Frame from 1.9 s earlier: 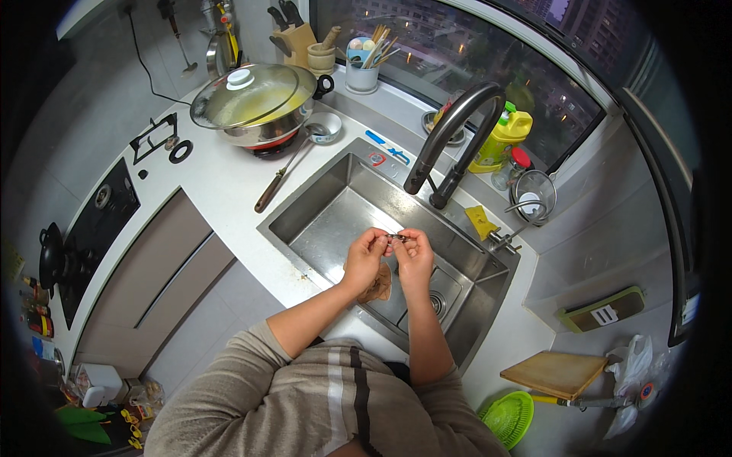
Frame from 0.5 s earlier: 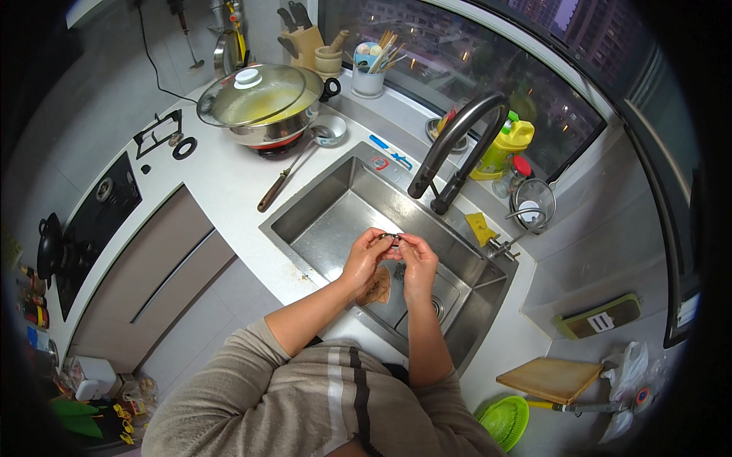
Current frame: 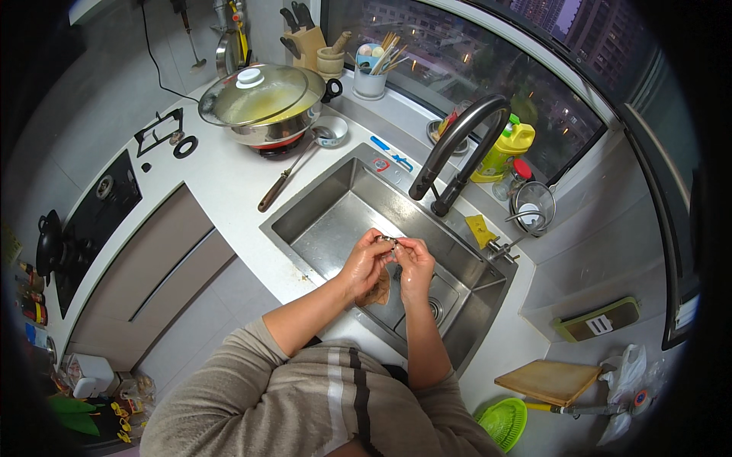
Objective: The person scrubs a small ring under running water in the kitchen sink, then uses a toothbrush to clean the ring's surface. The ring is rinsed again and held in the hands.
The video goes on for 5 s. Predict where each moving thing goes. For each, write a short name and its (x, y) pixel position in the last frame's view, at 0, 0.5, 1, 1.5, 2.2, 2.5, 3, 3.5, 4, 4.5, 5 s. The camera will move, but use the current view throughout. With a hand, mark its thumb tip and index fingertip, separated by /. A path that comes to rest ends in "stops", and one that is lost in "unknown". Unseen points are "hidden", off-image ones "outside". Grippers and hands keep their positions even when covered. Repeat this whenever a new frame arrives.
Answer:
left hand: (390, 242)/(384, 239) (388, 244)/(386, 248) (388, 246)/(388, 252) (388, 247)/(391, 243) (381, 258)/(381, 257) (382, 249)/(383, 248) (378, 246)/(382, 247) stops

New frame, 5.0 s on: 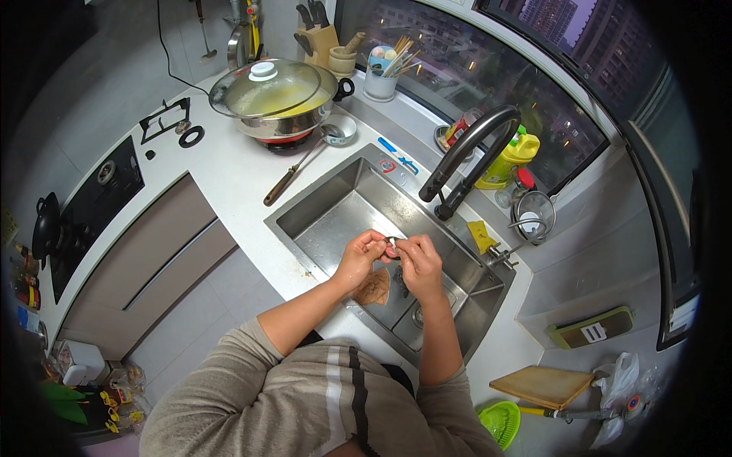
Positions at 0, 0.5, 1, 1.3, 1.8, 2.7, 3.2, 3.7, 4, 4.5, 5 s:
left hand: (385, 242)/(389, 244) (386, 242)/(389, 244) (384, 238)/(387, 238) (382, 239)/(378, 234) (386, 244)/(379, 244) (389, 251)/(392, 248) (386, 247)/(390, 243) (381, 257)/(393, 250) (387, 260)/(393, 254) (389, 260)/(396, 254) (385, 257)/(389, 254)

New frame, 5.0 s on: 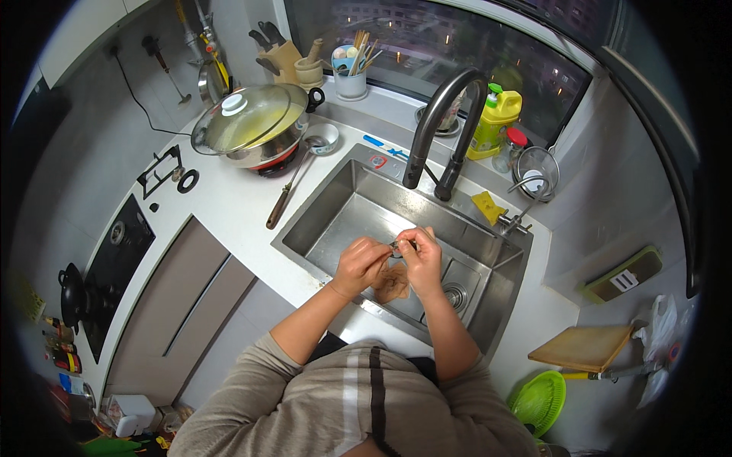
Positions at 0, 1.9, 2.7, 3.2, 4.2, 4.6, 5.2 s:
small dark metal ring: (397, 248) (403, 235) (385, 241) stops
right hand: (400, 243)/(400, 242) (417, 238)/(416, 235) (396, 252)/(396, 250) (395, 252)/(393, 249) (388, 251)/(386, 244) stops

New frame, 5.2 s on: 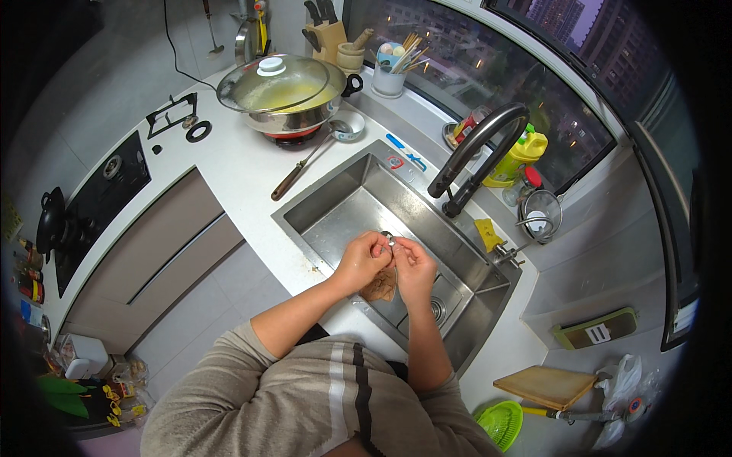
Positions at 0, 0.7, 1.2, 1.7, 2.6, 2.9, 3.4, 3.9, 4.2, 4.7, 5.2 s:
small dark metal ring: (387, 240) (400, 253) (401, 259) (394, 253) (399, 254) (404, 257) (398, 255) (389, 255) (391, 257) (389, 261) (384, 266)
left hand: (388, 250)/(384, 247) (390, 265)/(390, 262) (392, 270)/(390, 267) (392, 265)/(380, 270) (390, 265)/(386, 267) (387, 261)/(388, 257) (381, 256)/(384, 245) (377, 254)/(378, 244) (379, 254)/(381, 252) (381, 257)/(383, 258) (377, 254)/(378, 261)
right hand: (395, 247)/(394, 243) (410, 246)/(410, 245) (407, 243)/(406, 242) (399, 248)/(398, 246) (405, 246)/(405, 244) (411, 247)/(411, 246) (408, 249)/(407, 246) (403, 253)/(398, 245) (404, 252)/(400, 243) (401, 254)/(395, 249) (397, 256)/(390, 252)

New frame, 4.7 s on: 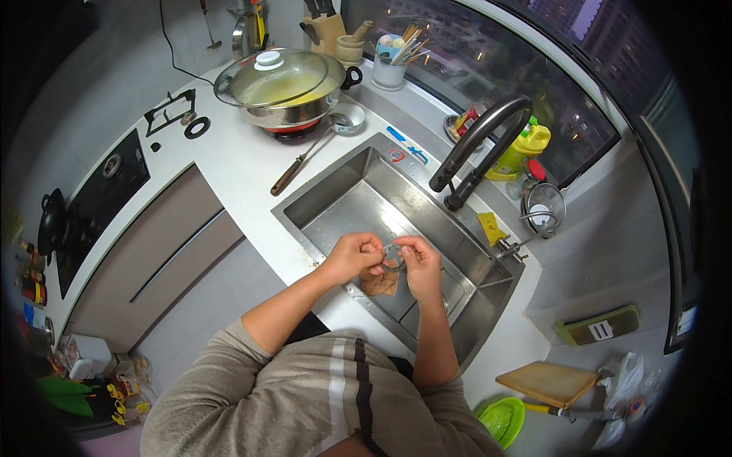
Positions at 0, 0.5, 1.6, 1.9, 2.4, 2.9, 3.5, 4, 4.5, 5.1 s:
right hand: (403, 249)/(397, 244) (399, 251)/(391, 247) (405, 244)/(399, 239) (410, 241)/(403, 236) (411, 242)/(405, 236) (417, 243)/(413, 243) (420, 244)/(418, 244) (418, 246)/(416, 246) (420, 245)/(417, 245) (413, 247)/(413, 246)

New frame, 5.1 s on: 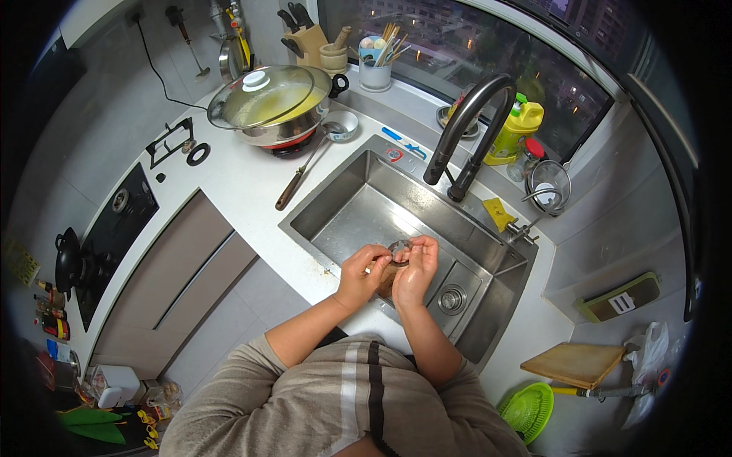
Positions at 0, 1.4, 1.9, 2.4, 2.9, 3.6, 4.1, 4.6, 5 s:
small dark metal ring: (399, 251) (396, 234) (406, 226) (411, 222) (403, 226) (404, 220) (408, 220) (415, 222) (416, 224)
left hand: (388, 258)/(385, 253) (384, 237)/(390, 237) (395, 229)/(400, 229) (402, 226)/(406, 224) (395, 224)/(397, 221) (395, 223)/(398, 223) (405, 228)/(406, 216) (408, 221)/(412, 218) (409, 226)/(414, 222)
right hand: (416, 243)/(416, 242) (439, 190)/(457, 173) (441, 171)/(445, 166) (439, 178)/(445, 170) (410, 222)/(409, 217) (411, 224)/(410, 214) (421, 223)/(419, 216) (424, 227)/(425, 219) (425, 227)/(424, 223)

